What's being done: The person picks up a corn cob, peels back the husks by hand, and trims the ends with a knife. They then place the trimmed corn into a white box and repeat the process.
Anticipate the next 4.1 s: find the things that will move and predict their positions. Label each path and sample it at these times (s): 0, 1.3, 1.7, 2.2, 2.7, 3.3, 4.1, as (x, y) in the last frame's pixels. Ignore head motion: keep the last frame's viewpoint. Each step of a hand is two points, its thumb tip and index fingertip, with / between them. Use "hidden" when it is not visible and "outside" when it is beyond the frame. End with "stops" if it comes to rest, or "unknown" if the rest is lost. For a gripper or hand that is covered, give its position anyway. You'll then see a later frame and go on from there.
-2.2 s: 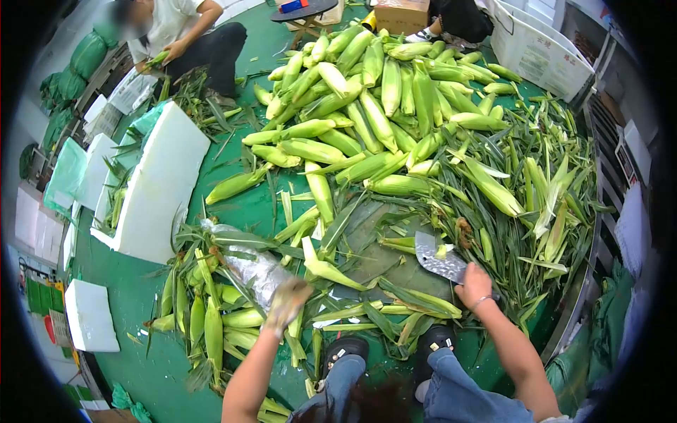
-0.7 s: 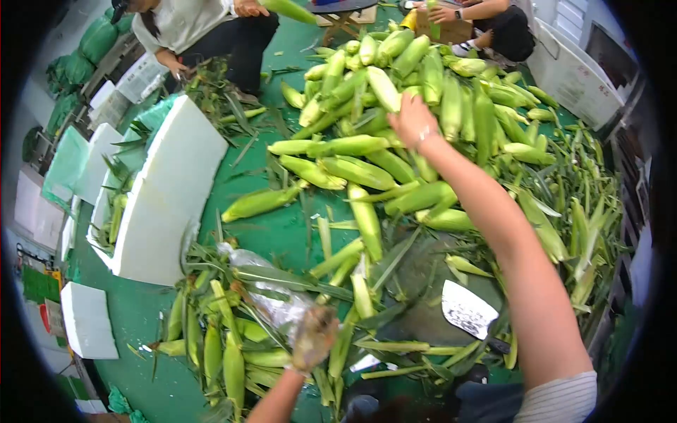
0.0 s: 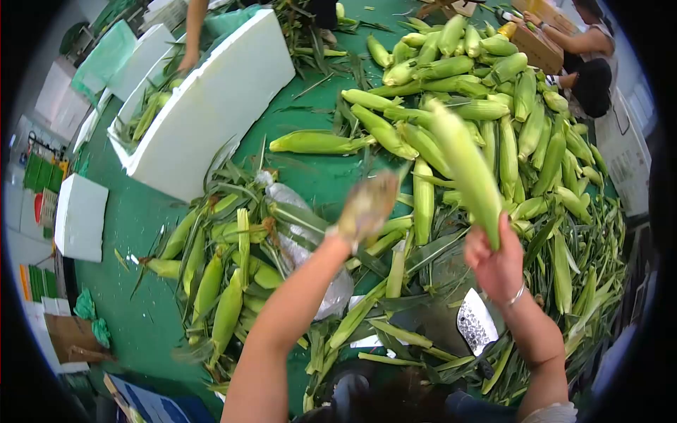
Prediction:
steel cleaver: (476, 321) (493, 337) (460, 353) (462, 338) (526, 290) (528, 320) (506, 298)
pale trimmed corn cob: (465, 169) hidden (538, 129) stops
leafy green corn cob: hidden (466, 351) (466, 324) (455, 339) (432, 318) (463, 327) (446, 322)
left hand: (393, 201)/(390, 179) (420, 387)/(416, 352) (438, 351)/(441, 333) (442, 360)/(439, 350) (441, 333)/(442, 310) (472, 330)/(467, 300) (414, 346)/(406, 333)
right hand: (507, 208)/(480, 215) (495, 371)/(515, 358) (468, 397)/(481, 395) (473, 380)/(485, 379) (514, 348)/(514, 355) (515, 358)/(508, 369) (497, 337)/(491, 350)

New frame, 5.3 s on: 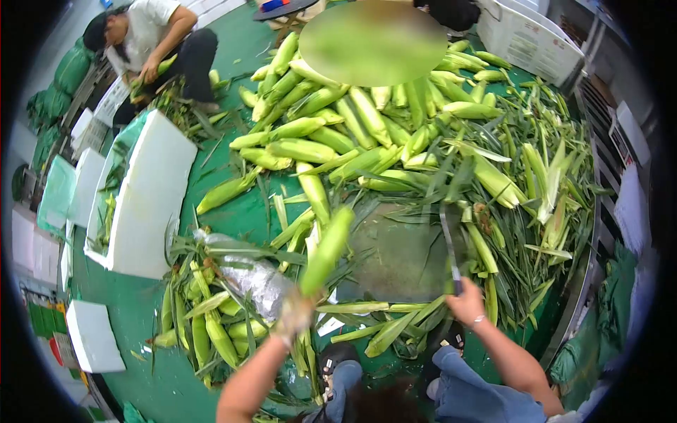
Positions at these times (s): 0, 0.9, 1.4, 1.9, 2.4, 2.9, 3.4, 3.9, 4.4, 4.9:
steel cleaver: (449, 241) (433, 271) (434, 281) (490, 199) (476, 208) (470, 200) (476, 261) (472, 260) (498, 281) (449, 280)
plump corn cob in husk: (220, 338) (220, 338) (232, 348) (377, 278) (366, 262) (381, 262) (327, 290) hidden hidden hidden
tapered corn cob in husk: outside outside outside outside outside outside outside outside outside (344, 286)
left hand: (322, 285)/(316, 287) (221, 395)/(216, 394) (243, 376)/(238, 374) (359, 310)/(353, 307) (417, 286)/(412, 265) (371, 286)/(359, 271) (321, 310)/(349, 283) (287, 141)/(288, 131) (298, 422)/outside (329, 283)/(358, 285)
right hand: (447, 298)/(454, 289) (459, 307)/(467, 310) (461, 311)/(471, 310) (459, 285)/(465, 284) (479, 263)/(488, 273) (445, 279)/(453, 280) (478, 295)/(483, 309) (478, 299)/(487, 309) (501, 307)/(508, 316) (452, 338)/(462, 340)

